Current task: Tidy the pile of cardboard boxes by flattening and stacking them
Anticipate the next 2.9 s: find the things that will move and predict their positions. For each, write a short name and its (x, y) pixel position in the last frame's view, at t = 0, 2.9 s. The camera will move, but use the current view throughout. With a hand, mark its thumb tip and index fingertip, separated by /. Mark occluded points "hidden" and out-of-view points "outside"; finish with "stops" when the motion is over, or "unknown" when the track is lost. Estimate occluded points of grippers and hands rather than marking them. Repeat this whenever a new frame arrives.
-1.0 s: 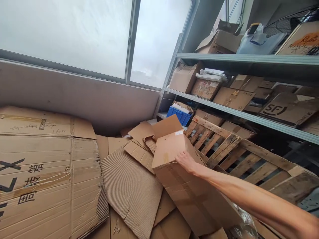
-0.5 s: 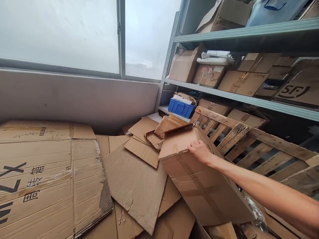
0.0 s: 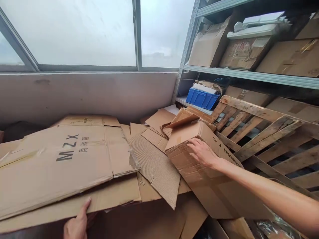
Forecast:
left hand: (92, 195)/(89, 211) outside/(262, 197)
right hand: (192, 153)/(187, 147) (230, 132)/(258, 152)

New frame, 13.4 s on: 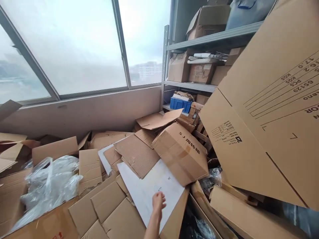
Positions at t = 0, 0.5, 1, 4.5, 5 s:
large flattened box with D logo: hidden (210, 117) (210, 117) (151, 144) (166, 140)
ribbed corrugated sheet: (137, 155) (137, 155) (137, 155) (137, 155) (145, 140)
flattened box with flaps: (110, 212) (110, 212) (116, 225) (214, 161) (214, 161)
torn brown cardboard piece: (114, 157) (114, 157) (114, 157) (115, 156) (134, 135)
left hand: (163, 189)/(165, 192) (109, 212)/(97, 223) (83, 214)/(73, 216) (119, 162)/(118, 165) (139, 141)/(138, 145)

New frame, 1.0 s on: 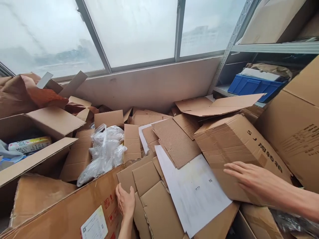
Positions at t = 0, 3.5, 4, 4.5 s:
large flattened box with D logo: (297, 126) (215, 137) (227, 129) (247, 116)
ribbed corrugated sheet: (175, 141) (175, 141) (197, 128) hidden
flattened box with flaps: (152, 202) (299, 185) stops
torn brown cardboard piece: (151, 137) (153, 135) (189, 119) hidden
left hand: (128, 184)/(120, 181) (156, 142)/(155, 144) (196, 128)/(193, 134) unknown
right hand: (243, 176)/(226, 174) (194, 149)/(183, 143) unknown

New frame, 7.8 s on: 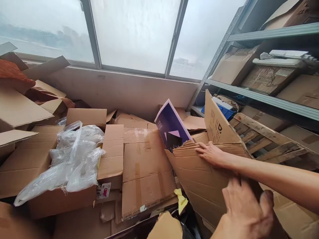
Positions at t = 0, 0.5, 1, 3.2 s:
torn brown cardboard piece: (209, 186) (213, 181) (205, 172) hidden
purple and white flat box: (172, 126) (178, 127) (174, 126) (180, 109)
flattened box with tape strips: (146, 169) (146, 169) (145, 164) (200, 143)
left hand: (263, 190)/(250, 176) (130, 180)/(125, 179) (134, 177)/(133, 180) (191, 160)/(190, 157)
right hand: (211, 164)/(200, 158) (223, 163)/(210, 157) (216, 159)/(204, 152) (206, 153)/(198, 141)

